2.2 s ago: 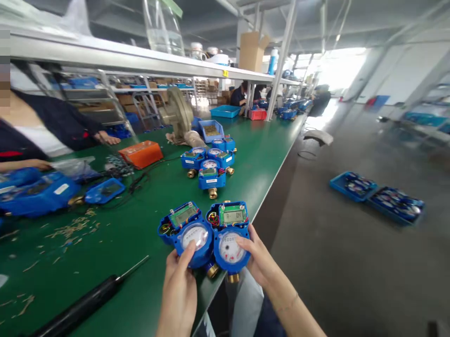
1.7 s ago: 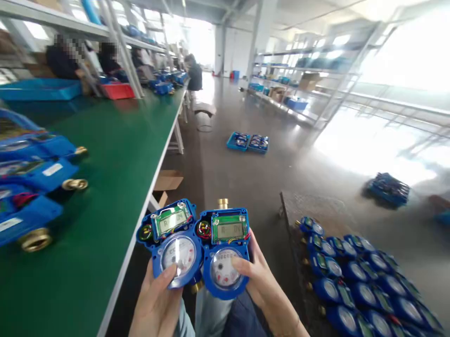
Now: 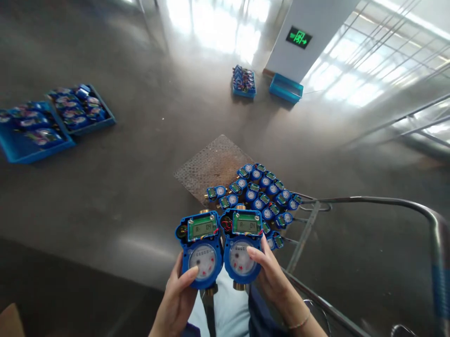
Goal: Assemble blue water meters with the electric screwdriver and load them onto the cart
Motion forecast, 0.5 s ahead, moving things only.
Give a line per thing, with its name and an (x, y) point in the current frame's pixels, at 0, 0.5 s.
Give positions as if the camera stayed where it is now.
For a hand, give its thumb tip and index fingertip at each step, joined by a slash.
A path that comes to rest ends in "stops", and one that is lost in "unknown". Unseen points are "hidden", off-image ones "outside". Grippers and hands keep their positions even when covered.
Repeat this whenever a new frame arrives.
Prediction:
blue water meter with open display: (202, 250) (204, 172)
blue water meter with open display: (243, 246) (234, 178)
left hand: (197, 265)/(193, 246) (202, 175)/(199, 174)
right hand: (249, 247)/(250, 227) (237, 181)/(237, 184)

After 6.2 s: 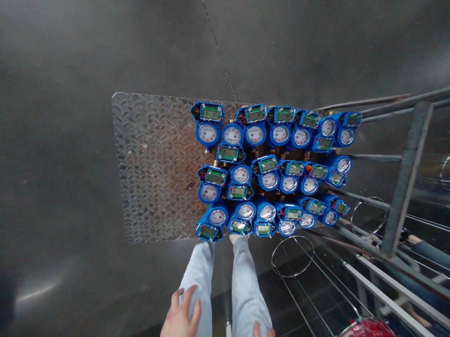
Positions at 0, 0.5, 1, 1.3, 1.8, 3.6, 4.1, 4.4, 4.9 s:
left hand: (192, 298)/(194, 287) (192, 301)/(193, 290) (182, 317)/(186, 303) (188, 334)/(188, 318) (208, 331)/(209, 315) (210, 289)/(210, 277) (218, 287)/(216, 278) (220, 292)/(219, 283) (219, 306)/(216, 295)

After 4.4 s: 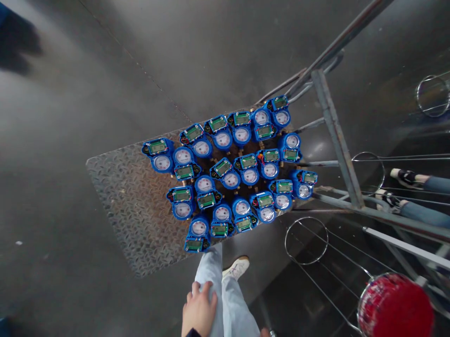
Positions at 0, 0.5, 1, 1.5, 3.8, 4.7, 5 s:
left hand: (211, 293)/(212, 286) (215, 307)/(214, 298) (221, 324)/(217, 316) (231, 321)/(228, 312) unknown

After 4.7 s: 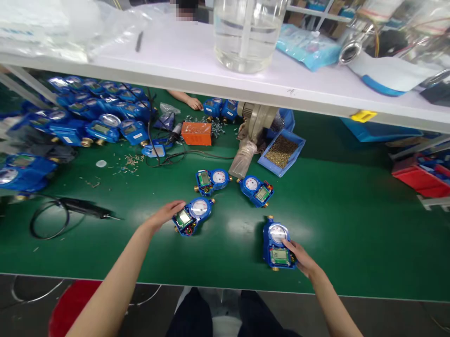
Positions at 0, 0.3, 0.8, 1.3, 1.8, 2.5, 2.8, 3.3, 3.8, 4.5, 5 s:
blue water meter with open display: (192, 216) (201, 218) (223, 208) (225, 204) stops
blue water meter with open display: (279, 245) (298, 239) (296, 239) (296, 239) (296, 239) (253, 273) (181, 267) (140, 237) stops
blue water meter with open display: (256, 191) (256, 191) (256, 191) (252, 192) (246, 193) stops
left hand: (186, 205)/(186, 205) (206, 205)/(204, 208) (223, 196)/(222, 200) (223, 194)/(224, 197) (213, 202)/(210, 206) (215, 272)/(217, 251) (170, 280)/(173, 249) (138, 244)/(127, 244) (141, 243)/(132, 238) (142, 246)/(133, 237) (129, 243)/(138, 236)
right hand: (282, 239)/(276, 241) (302, 231)/(296, 234) (273, 176)/(271, 179) unknown

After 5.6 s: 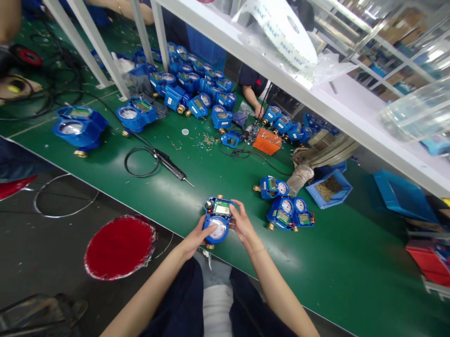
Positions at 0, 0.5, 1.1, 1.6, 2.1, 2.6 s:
blue water meter with open display: (218, 221) (201, 299) outside hidden hidden hidden
left hand: (215, 223)/(212, 215) (200, 321)/(188, 282) unknown
right hand: (231, 205)/(231, 202) (215, 272)/(212, 254) unknown

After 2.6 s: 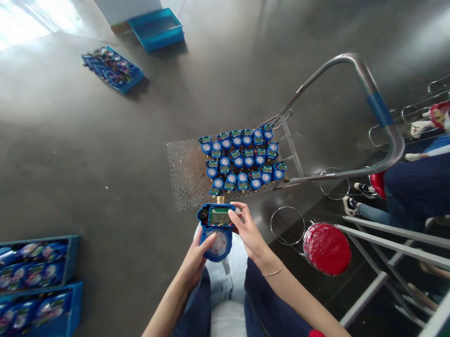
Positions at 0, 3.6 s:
left hand: (215, 233)/(212, 219) outside
right hand: (232, 212)/(233, 206) outside

